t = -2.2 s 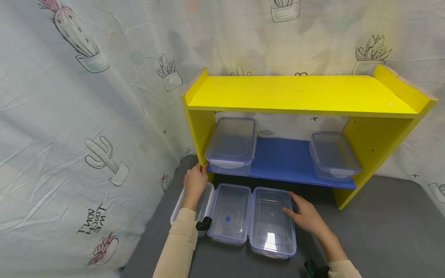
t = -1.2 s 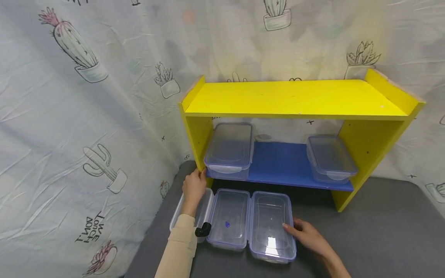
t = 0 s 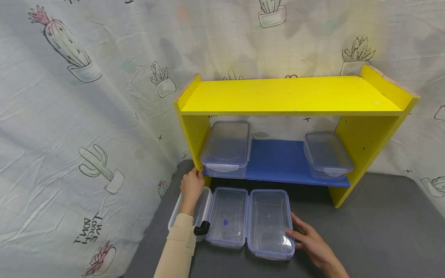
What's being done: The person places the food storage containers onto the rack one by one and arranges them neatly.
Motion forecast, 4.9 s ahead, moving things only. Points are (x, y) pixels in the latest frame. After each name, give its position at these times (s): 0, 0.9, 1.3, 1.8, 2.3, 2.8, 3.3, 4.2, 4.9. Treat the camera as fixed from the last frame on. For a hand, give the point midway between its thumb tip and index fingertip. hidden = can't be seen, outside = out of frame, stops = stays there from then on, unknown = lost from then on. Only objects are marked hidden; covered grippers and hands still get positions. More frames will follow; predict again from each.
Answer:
clear container with blue-rimmed lid: (270, 224) (273, 222) (273, 223) (274, 223) (275, 218) (277, 210) (276, 203) (281, 190) (282, 180)
right hand: (286, 222) (290, 221) (292, 223) (295, 223) (296, 220) (299, 214) (299, 206) (304, 190) (305, 178)

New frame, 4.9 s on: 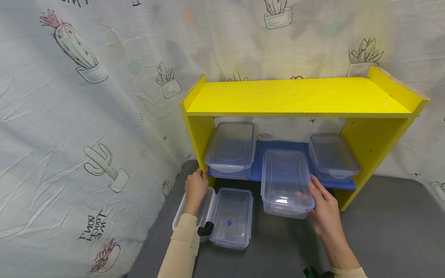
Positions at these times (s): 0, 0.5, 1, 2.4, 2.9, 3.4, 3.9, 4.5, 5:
clear container with blue-rimmed lid: (286, 182) (286, 176) (286, 172) (283, 168) (283, 163) (283, 158) (282, 155) stops
right hand: (310, 180) (310, 174) (310, 171) (296, 182) (281, 184) (284, 179) (285, 175) (293, 173) (288, 185)

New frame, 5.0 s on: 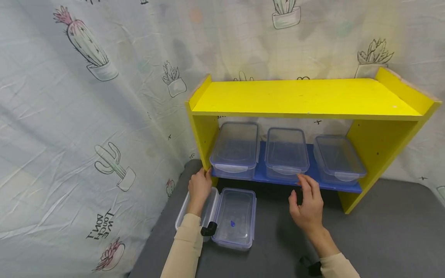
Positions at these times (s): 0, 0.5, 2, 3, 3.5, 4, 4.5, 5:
deep clear container with blue vent on lid: (234, 219) (234, 219) (237, 219) (259, 223) (264, 223) (270, 219) (276, 213) (281, 207)
right hand: (295, 184) (266, 207) (253, 228) (276, 234) (283, 235) (291, 231) (296, 224) (300, 218)

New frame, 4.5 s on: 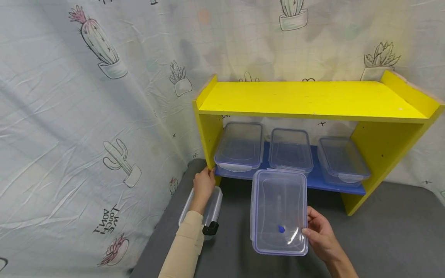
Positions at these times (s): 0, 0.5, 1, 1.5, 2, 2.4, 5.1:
deep clear container with blue vent on lid: (280, 212) (285, 207) (293, 196) (311, 174) (323, 159) (343, 135) (347, 84)
right hand: (300, 224) (304, 218) (312, 207) (331, 189) (346, 176) (363, 157) (393, 70)

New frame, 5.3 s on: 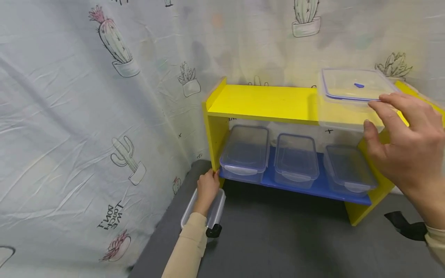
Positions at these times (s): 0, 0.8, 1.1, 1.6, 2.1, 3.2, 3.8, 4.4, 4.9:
left hand: (214, 175) (215, 175) (214, 175) (214, 175) (214, 175) (214, 175) (215, 175) (202, 175) (188, 191)
right hand: (380, 106) (371, 107) (367, 106) (399, 115) (420, 149) (385, 191) (371, 202) stops

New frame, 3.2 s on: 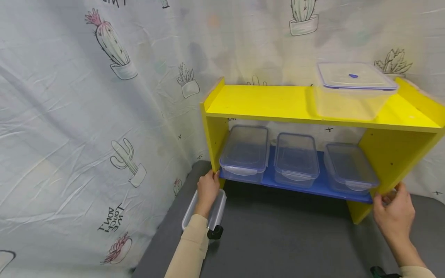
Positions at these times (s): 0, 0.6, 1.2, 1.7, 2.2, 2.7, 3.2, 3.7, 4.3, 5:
small clear container with white-rimmed lid: (204, 213) (204, 213) (204, 213) (204, 213) (204, 213) (205, 213) (208, 212) (210, 213) (214, 210) (216, 199)
left hand: (214, 176) (215, 176) (202, 176) (188, 192) (191, 206) (190, 208) (191, 207) (192, 211) (194, 210) (192, 200)
right hand: (388, 189) (373, 200) stops

